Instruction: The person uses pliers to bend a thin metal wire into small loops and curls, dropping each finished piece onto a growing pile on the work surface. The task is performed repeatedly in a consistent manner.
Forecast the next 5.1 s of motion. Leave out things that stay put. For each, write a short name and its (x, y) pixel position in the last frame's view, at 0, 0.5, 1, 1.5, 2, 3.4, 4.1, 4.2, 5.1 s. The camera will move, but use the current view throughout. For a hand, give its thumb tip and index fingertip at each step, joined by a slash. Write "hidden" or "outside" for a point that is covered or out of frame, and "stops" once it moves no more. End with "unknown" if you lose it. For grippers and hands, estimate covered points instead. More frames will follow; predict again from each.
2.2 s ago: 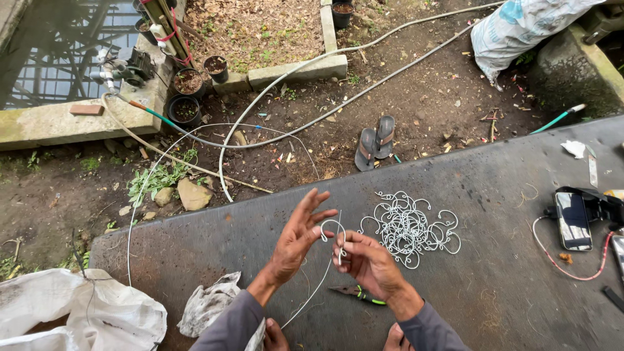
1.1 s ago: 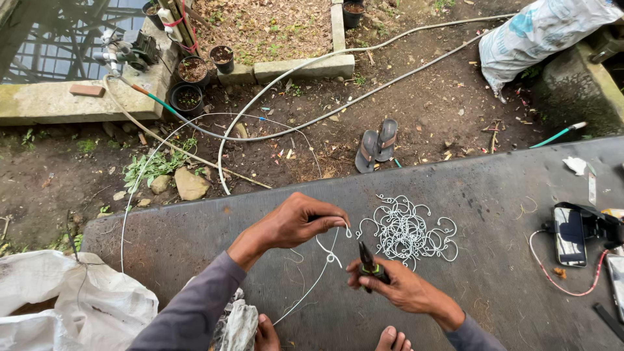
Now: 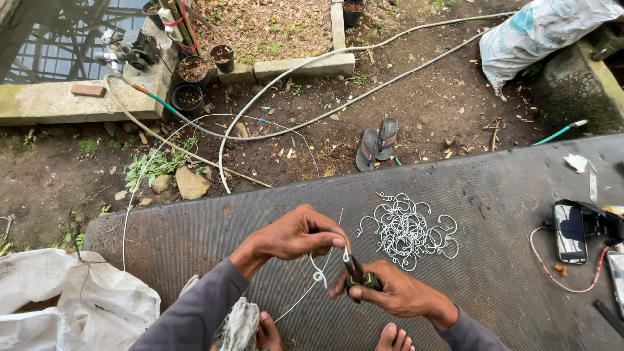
green and black needle-nose pliers: (359, 276) (361, 285) (361, 282) (364, 260) (358, 255) (355, 306) (358, 253) (348, 242) (349, 237)
small looped wire hook: (315, 261) (325, 258) (328, 254) (333, 252) (329, 246) (327, 202) (323, 195) (322, 193) (329, 206)
left hand: (341, 242)/(348, 249) (348, 235)/(357, 242) (348, 232)/(356, 241) (346, 224)/(355, 229) (345, 221)/(355, 228) (312, 184)/(332, 192) (301, 185)/(322, 185) (301, 187)/(319, 186) (312, 196)/(329, 199)
right hand: (351, 293)/(341, 297) (360, 301)/(347, 313) (358, 301)/(347, 312) (349, 271)/(351, 281) (343, 264)/(338, 256) (361, 329)/(364, 276) (346, 264)/(347, 252) (341, 251)/(343, 239) (345, 241)/(352, 225)

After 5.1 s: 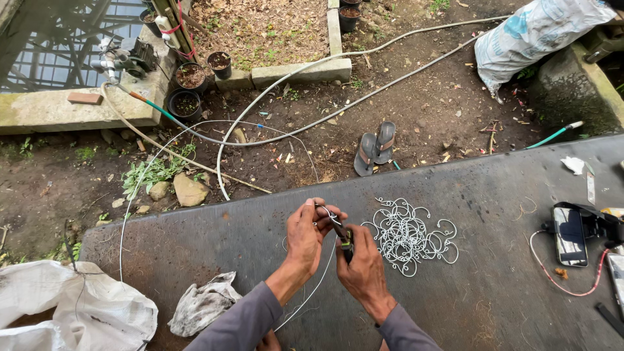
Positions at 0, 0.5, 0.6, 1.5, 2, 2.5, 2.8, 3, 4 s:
green and black needle-nose pliers: (345, 241) (350, 247) (348, 246) (340, 245) (346, 259) (360, 309) (360, 309) (360, 309) (347, 271)
small looped wire hook: (325, 211) (332, 217) (331, 212) (332, 203) (331, 210) (333, 224) (373, 241) hidden hidden
left hand: (307, 201)/(324, 203) (317, 203)/(334, 213) (312, 198)/(331, 204) (324, 195)/(341, 196) (317, 185)/(333, 205) (322, 198)/(338, 240) (333, 223)/(342, 223) (321, 237)/(322, 231) (306, 265)/(312, 252)
right hand: (342, 245)/(349, 229) (351, 254)/(351, 235) (347, 256)/(347, 234) (334, 254)/(330, 251) (341, 279)/(342, 273) (351, 265)/(338, 260) (382, 249)/(370, 246) (399, 243)/(389, 248) (338, 279)/(339, 291)

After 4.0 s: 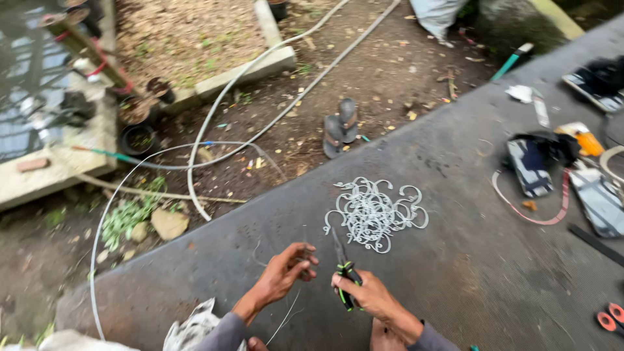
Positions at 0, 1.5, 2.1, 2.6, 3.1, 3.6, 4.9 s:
green and black needle-nose pliers: (346, 270) (344, 283) (378, 248) (370, 242) (374, 240) (365, 239) (359, 235)
long thin metal wire: (95, 249) (130, 216) (105, 215) outside (12, 206) (15, 182) (28, 172)
left hand: (304, 264)/(310, 250) (322, 279)/(324, 291) (330, 263)/(323, 282) (326, 224)/(328, 241) (325, 215)/(324, 231) (327, 210)/(323, 222) (322, 208)/(320, 239)
right hand: (337, 278)/(337, 290) (341, 291)/(329, 292) (382, 255)/(389, 272) (376, 259)/(388, 265) (374, 253)/(379, 238) (365, 246)/(367, 232) (357, 237)/(365, 225)

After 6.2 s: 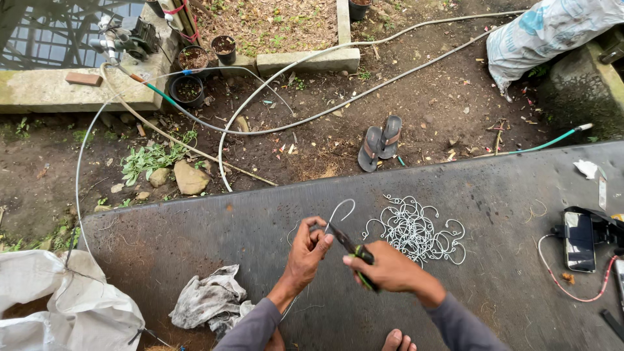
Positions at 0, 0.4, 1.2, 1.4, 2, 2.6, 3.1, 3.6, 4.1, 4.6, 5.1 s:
green and black needle-nose pliers: (358, 253) (348, 254) (353, 258) (355, 260) (358, 253) (356, 247) (353, 267) (347, 286) (358, 270) (341, 249) (327, 251)
long thin metal wire: (78, 177) (87, 177) (93, 179) (85, 174) (105, 196) (90, 186) (101, 193) (101, 185) (120, 196) (105, 197) (114, 202)
left hand: (329, 236)/(327, 226) (322, 228)/(332, 218) (319, 247)/(329, 238) (322, 253)/(333, 244) (316, 252)/(318, 225) (317, 252)/(321, 227) (319, 257)/(327, 236) (326, 261)/(328, 232) (323, 202)/(310, 213) (317, 213)/(325, 221) (321, 214)/(327, 221)
right hand: (342, 260)/(356, 277) (336, 263)/(348, 266) (366, 278)/(367, 268) (360, 284)/(360, 277) (377, 265)/(372, 243) (374, 248)/(370, 232) (364, 291)/(370, 280) (346, 312)/(336, 294) (359, 282)/(366, 269) (359, 255)/(354, 237) (340, 252)/(341, 239)

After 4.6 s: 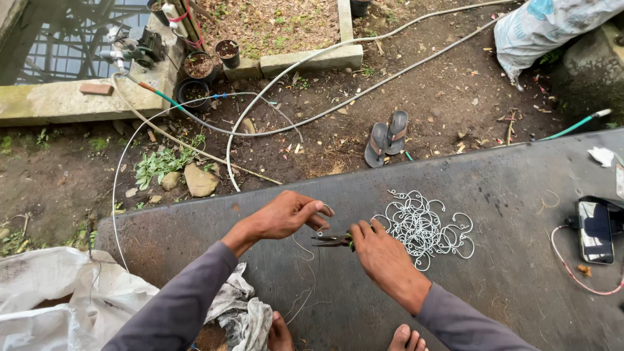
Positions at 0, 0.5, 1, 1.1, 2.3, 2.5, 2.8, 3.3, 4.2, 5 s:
green and black needle-nose pliers: (345, 241) (331, 242) (330, 245) (332, 244) (367, 240) (380, 231) (385, 218) (383, 220) (384, 318) (391, 294)
long thin metal wire: (114, 190) (123, 194) (125, 188) (117, 187) (128, 186) stops
small curved wire hook: hidden hidden hidden hidden (341, 232) (342, 228) (351, 233) (349, 233) (326, 293) (332, 268)
left hand: (319, 205)/(328, 214) (323, 205)/(331, 213) (322, 208)/(331, 215) (321, 209)/(331, 215) (343, 210)/(349, 202) (338, 203)/(344, 198) (347, 209)/(358, 206) (347, 212)/(358, 209) (354, 278)/(369, 274) (359, 242)/(363, 240)
right hand: (363, 246)/(358, 229) (344, 243)/(345, 231) (343, 241)/(338, 229) (343, 247)/(343, 235) (358, 232)/(350, 246) (367, 235)/(369, 239) (386, 224)/(391, 210) (379, 226)/(389, 220) (392, 341)/outside (401, 313)/(397, 332)

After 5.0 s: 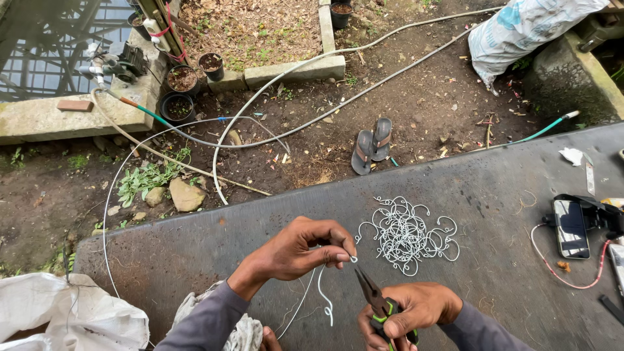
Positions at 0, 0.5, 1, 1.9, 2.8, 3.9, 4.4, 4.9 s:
green and black needle-nose pliers: (381, 307) (371, 277) (391, 258) (385, 254) (370, 255) stops
small curved wire hook: (321, 285) (321, 276) (349, 230) (344, 228) (326, 212) (347, 220) stops
left hand: (346, 257)/(351, 255) (350, 249)/(348, 246) (333, 245)/(346, 251) (336, 246)/(340, 255) (317, 228)/(328, 237) (333, 241)/(341, 255) stops
right hand: (392, 327)/(389, 346) (352, 289)/(367, 299) (368, 263)/(384, 262) (383, 240)/(397, 241) (364, 260)/(378, 255) (355, 253)/(364, 246) (355, 253)/(360, 240) (358, 254)/(362, 246)

